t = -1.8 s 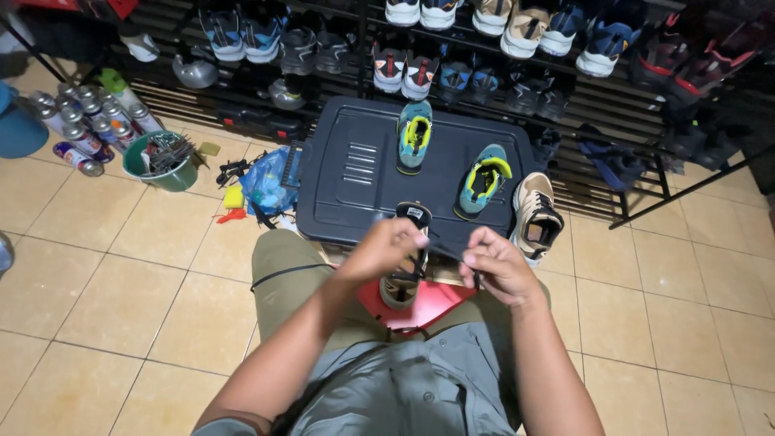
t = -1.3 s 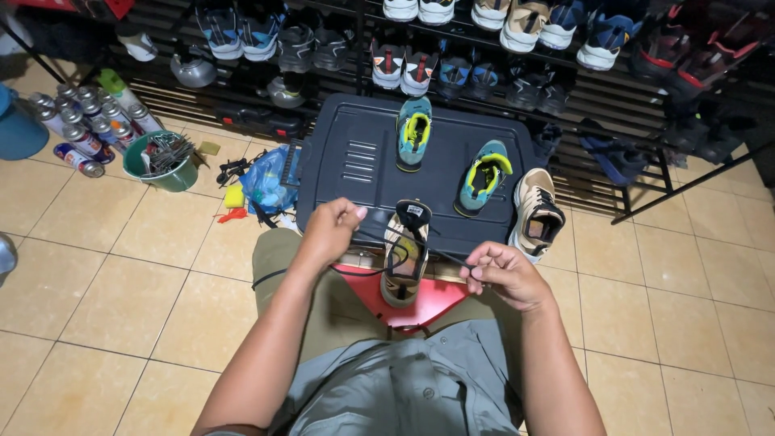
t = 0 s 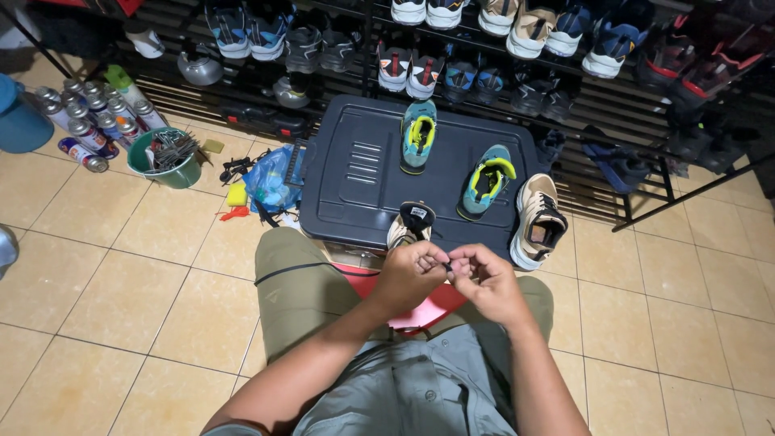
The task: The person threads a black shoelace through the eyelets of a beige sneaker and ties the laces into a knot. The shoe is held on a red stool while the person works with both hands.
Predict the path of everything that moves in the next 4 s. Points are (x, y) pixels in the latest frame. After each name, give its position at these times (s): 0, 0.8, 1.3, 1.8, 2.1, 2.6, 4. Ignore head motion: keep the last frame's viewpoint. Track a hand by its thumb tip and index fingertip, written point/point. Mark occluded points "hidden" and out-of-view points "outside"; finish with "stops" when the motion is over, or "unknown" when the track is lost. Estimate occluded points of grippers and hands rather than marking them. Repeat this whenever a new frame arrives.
beige sneaker: (409, 230) (409, 230) (409, 230) (409, 230) (409, 230) (405, 259) (414, 278)
black shoelace: (446, 265) (447, 256) (456, 257) (420, 257) (438, 267) (408, 238) (381, 223)
left hand: (444, 274)/(446, 264) (436, 258)/(434, 251) (442, 258)/(446, 260) (445, 257)/(445, 259) (432, 250)/(432, 249) (402, 260)/(394, 251) (315, 173)/(317, 165)
right hand: (454, 275)/(450, 253) (460, 262)/(456, 250) (488, 251)/(487, 247) (473, 254)/(478, 235) (443, 279)/(440, 285) (412, 239)/(412, 240) (450, 275)/(451, 275)

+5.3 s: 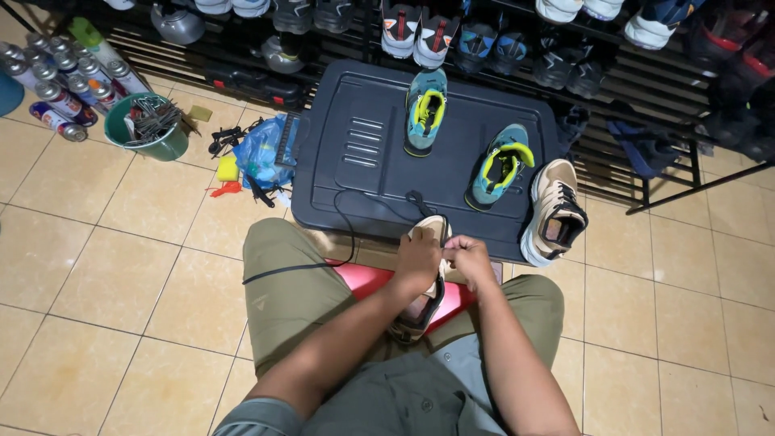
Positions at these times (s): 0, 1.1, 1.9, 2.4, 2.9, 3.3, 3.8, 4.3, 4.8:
black shoelace: (351, 224) (361, 225) (450, 287) (454, 286) (429, 247) (437, 268) (440, 270) (307, 276) (426, 271)
left hand: (437, 252)/(429, 249) (426, 248)/(438, 242) (421, 246)/(431, 238) (424, 241)/(430, 241) (402, 219)/(397, 235) (433, 244)/(431, 239) (411, 245)/(409, 247) (437, 232)/(435, 236) (382, 213)/(381, 217)
right hand: (443, 251)/(443, 247) (427, 273)/(436, 286) (473, 364)/(479, 374) (461, 364)/(450, 353) (446, 329)/(434, 316) (436, 323)/(430, 311) (439, 321)/(433, 308) (427, 246)/(415, 253) (531, 271)/(514, 291)

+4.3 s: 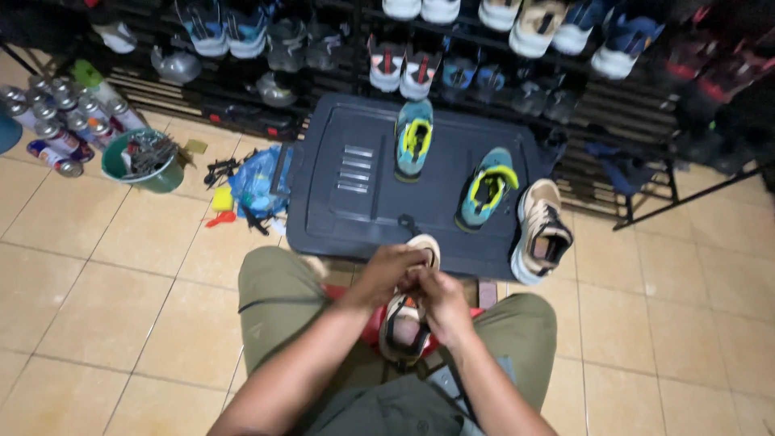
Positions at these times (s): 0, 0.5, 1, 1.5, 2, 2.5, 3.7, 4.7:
black shoelace: (303, 303) (419, 293) (440, 273) (425, 271) (362, 237) (360, 237) (359, 242) (365, 242)
left hand: (428, 254)/(426, 259) (375, 239)/(374, 243) (433, 259)/(433, 261) (313, 166)/(314, 171) (430, 260)/(433, 261) (411, 275)/(399, 265) (401, 275)/(400, 269) (401, 274)/(403, 275)
right hand: (418, 268)/(408, 276) (515, 288)/(501, 308) (453, 252)/(447, 264) (504, 299)/(499, 304) (424, 269)/(424, 274) (413, 264)/(411, 264) (403, 264)/(400, 265) (406, 277)/(407, 266)

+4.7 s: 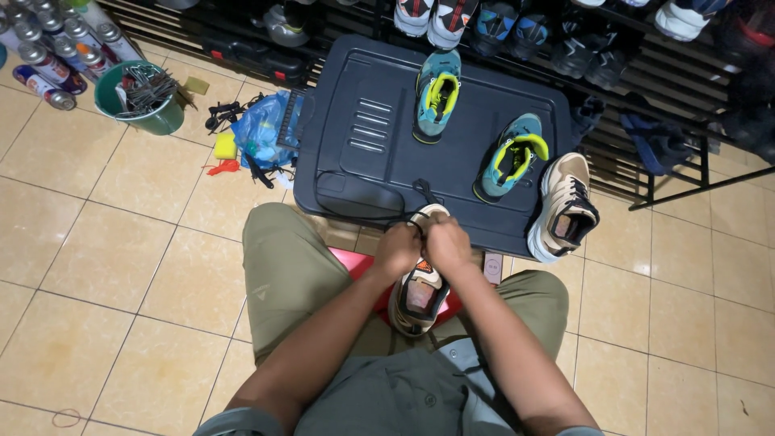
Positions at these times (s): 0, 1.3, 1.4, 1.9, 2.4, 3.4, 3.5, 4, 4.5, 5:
beige sneaker: (421, 271) (426, 261) (428, 261) (437, 265) (437, 265) (437, 265) (437, 265) (432, 262) (440, 265) (440, 265)
black shoelace: (381, 203) (408, 210) (407, 210) (415, 212) (435, 233) (420, 213) (421, 214) (420, 220) (450, 234) (424, 246)
left hand: (418, 240)/(419, 241) (434, 270)/(439, 272) (439, 279)/(441, 286) (453, 306)/(453, 316) (422, 275)/(427, 249) (457, 264)/(456, 221) (459, 257)/(456, 215) (425, 274)/(436, 240) (475, 319)/(487, 293) (459, 207)/(447, 208)
right hand: (422, 243)/(424, 232) (449, 261)/(451, 269) (440, 268)/(442, 260) (438, 278)/(438, 265) (476, 357)/(464, 363) (460, 277)/(470, 260) (443, 281)/(446, 259) (421, 327)/(417, 336) (511, 238)/(494, 242) (415, 288)/(411, 303)

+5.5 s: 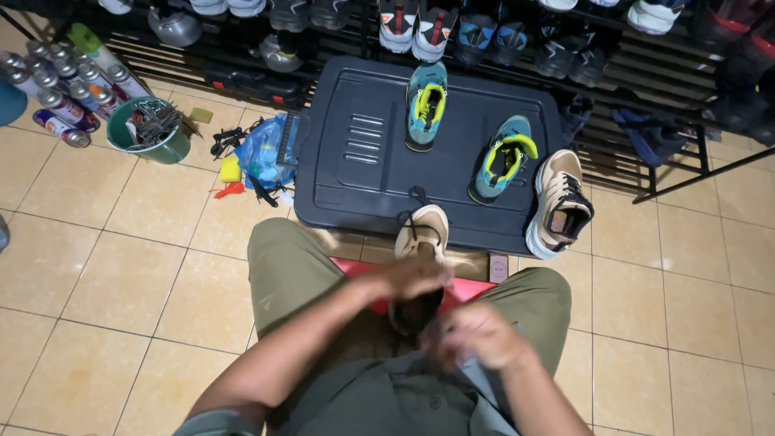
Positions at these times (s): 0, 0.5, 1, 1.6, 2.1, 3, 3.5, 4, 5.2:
black shoelace: (418, 242) (408, 246) (393, 248) (418, 264) (426, 262) (426, 266) (423, 277) (425, 311) (410, 243)
left hand: (450, 274)/(451, 293) (379, 200)/(386, 219) (365, 212)/(327, 186) (425, 228)/(409, 232) (433, 234)/(433, 232) (445, 240)/(444, 235) (432, 242)/(440, 238) (428, 241)/(432, 248) (398, 248)/(413, 217)
right hand: (444, 338)/(433, 343) (423, 281)/(423, 253) (407, 304)/(411, 313) (399, 325)/(403, 332) (399, 327)/(399, 331) (399, 329)/(400, 335) (393, 353)/(401, 360) (425, 362)/(421, 341) (521, 270)/(520, 246)

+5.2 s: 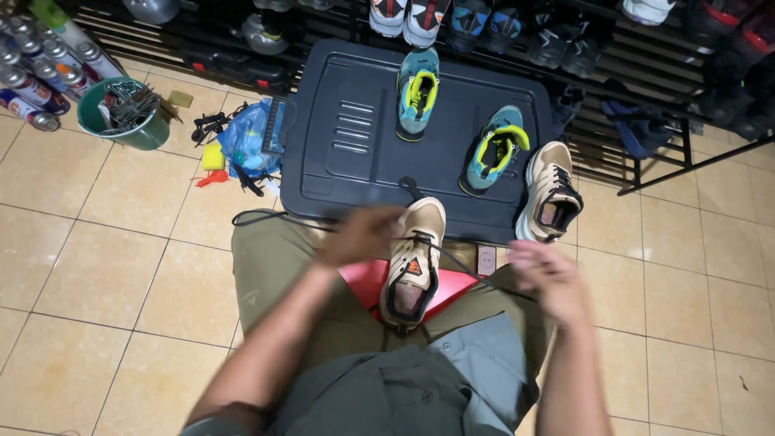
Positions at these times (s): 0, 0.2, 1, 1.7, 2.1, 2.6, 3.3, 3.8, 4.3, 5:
black shoelace: (406, 240) (426, 243) (461, 289) (436, 243) (428, 238) (420, 240) (403, 240) (426, 244) stops
left hand: (394, 244)/(409, 213) (446, 255)/(445, 261) (425, 252)/(422, 255) (424, 249)/(423, 249) (428, 251)/(425, 252) (395, 245)/(395, 244) (365, 227)/(370, 218) (420, 257)/(416, 256) stops
right hand: (517, 267)/(517, 244) (461, 279)/(451, 263) (445, 259)/(438, 258) (444, 254)/(442, 243) (438, 248)/(435, 242) (433, 255)/(440, 247) (440, 248)/(436, 246) (435, 253)/(438, 251) (435, 254)/(440, 253) (443, 256)/(441, 251)

